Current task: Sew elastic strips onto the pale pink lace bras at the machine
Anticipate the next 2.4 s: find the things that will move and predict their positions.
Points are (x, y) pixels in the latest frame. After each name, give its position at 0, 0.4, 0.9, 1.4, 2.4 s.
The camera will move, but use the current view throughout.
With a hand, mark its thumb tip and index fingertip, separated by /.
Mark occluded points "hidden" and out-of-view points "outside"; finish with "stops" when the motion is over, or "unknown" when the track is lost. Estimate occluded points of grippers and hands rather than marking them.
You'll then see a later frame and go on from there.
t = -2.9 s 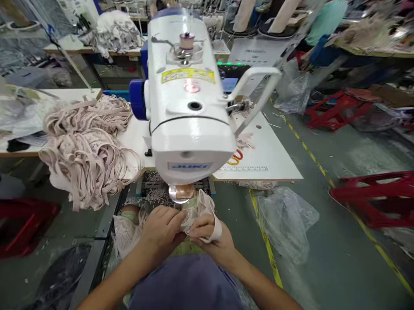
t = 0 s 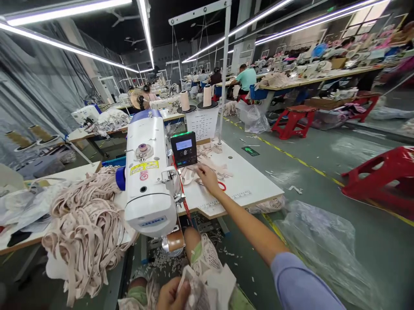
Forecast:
pale pink lace bra: (204, 288) (191, 303) outside (193, 284) (182, 289)
left hand: (186, 280)/(182, 298) (182, 273)/(184, 287) (189, 289)/(184, 309) (187, 286)/(189, 270) (175, 263)/(183, 252)
right hand: (197, 170)/(196, 173) (210, 259)/(202, 245) (190, 281)/(186, 287) (188, 240)/(186, 243) unknown

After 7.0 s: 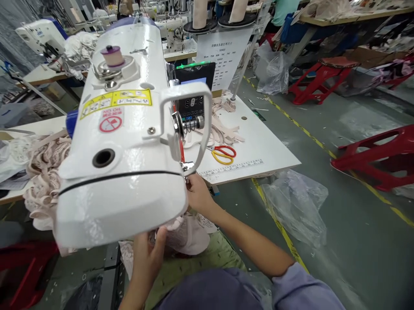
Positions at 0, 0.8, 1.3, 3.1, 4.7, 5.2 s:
pale pink lace bra: (184, 232) (176, 227) (181, 233) outside hidden (163, 253)
left hand: (161, 226)/(156, 214) (172, 222)/(150, 216) (169, 228)/(152, 217) outside unknown
right hand: (176, 183)/(174, 179) (177, 218)/(185, 207) (177, 219)/(183, 207) (171, 307)/(171, 287) unknown

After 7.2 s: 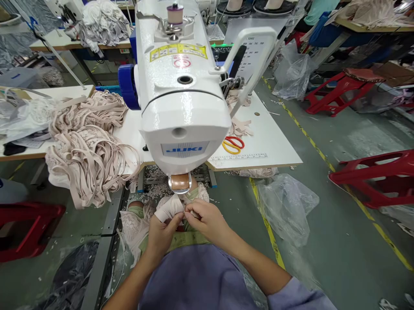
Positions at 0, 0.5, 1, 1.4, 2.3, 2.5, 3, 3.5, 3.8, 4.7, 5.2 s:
pale pink lace bra: (171, 208) (171, 206) (176, 205) (177, 204) (166, 208) (160, 189) (164, 188) (165, 189) (165, 189) (162, 194) (165, 197)
left hand: (183, 213)/(185, 211) (180, 210)/(181, 214) (189, 211)/(190, 212) (190, 208)/(188, 215) (129, 218)/(145, 186) (168, 221)/(162, 185) (173, 202)/(182, 188) (178, 200)/(182, 181) (178, 201)/(182, 183) (178, 199)/(178, 182) (181, 197)/(177, 181)
right hand: (186, 212)/(189, 220) (194, 212)/(197, 212) (195, 212)/(195, 209) (190, 210)/(190, 214) (190, 201)/(185, 202) (192, 181)/(195, 185) (189, 181)/(188, 183) (189, 176)/(187, 180) (194, 180)/(185, 180) unknown

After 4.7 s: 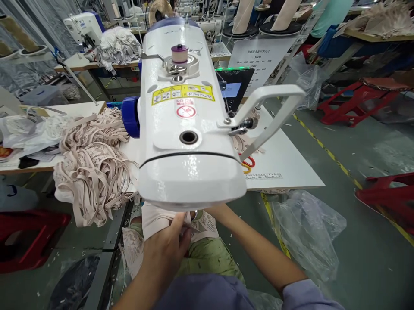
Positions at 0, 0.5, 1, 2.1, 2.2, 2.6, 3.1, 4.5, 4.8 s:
pale pink lace bra: (165, 221) (168, 225) (173, 223) (194, 242) (202, 244) (203, 249) (190, 244) (183, 250) (181, 239)
red and yellow scissors: (247, 164) (247, 164) (247, 164) (247, 164) (247, 164) hidden hidden hidden (222, 258)
left hand: (183, 228)/(183, 208) (185, 226)/(182, 206) (189, 226)/(187, 202) (208, 269)/(204, 242) unknown

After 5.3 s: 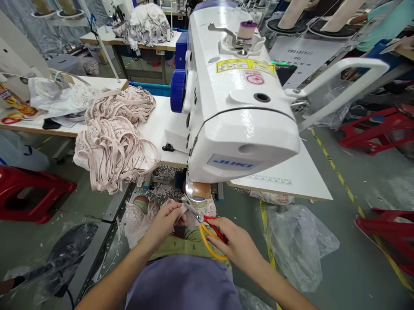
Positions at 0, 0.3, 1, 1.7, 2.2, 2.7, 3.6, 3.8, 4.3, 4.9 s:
pale pink lace bra: (193, 213) (191, 214) (181, 212) (187, 223) (202, 235) (183, 198) (184, 196) (182, 197) (183, 196) (186, 194)
red and yellow scissors: (208, 231) (212, 234) (202, 228) hidden hidden hidden (280, 145) stops
left hand: (185, 209)/(186, 219) (183, 202)/(177, 215) (180, 204)/(178, 215) (196, 227)/(197, 237) (188, 239)/(203, 215) (202, 224)/(198, 194) (197, 212)/(195, 188) (196, 211)/(194, 188) (192, 210)/(191, 189) (197, 209)/(198, 187)
right hand: (211, 235)/(206, 223) (216, 245)/(211, 226) (206, 232)/(201, 220) (209, 227)/(201, 224) (217, 217)/(213, 220) (209, 184)/(211, 183) (208, 167)/(202, 166) unknown

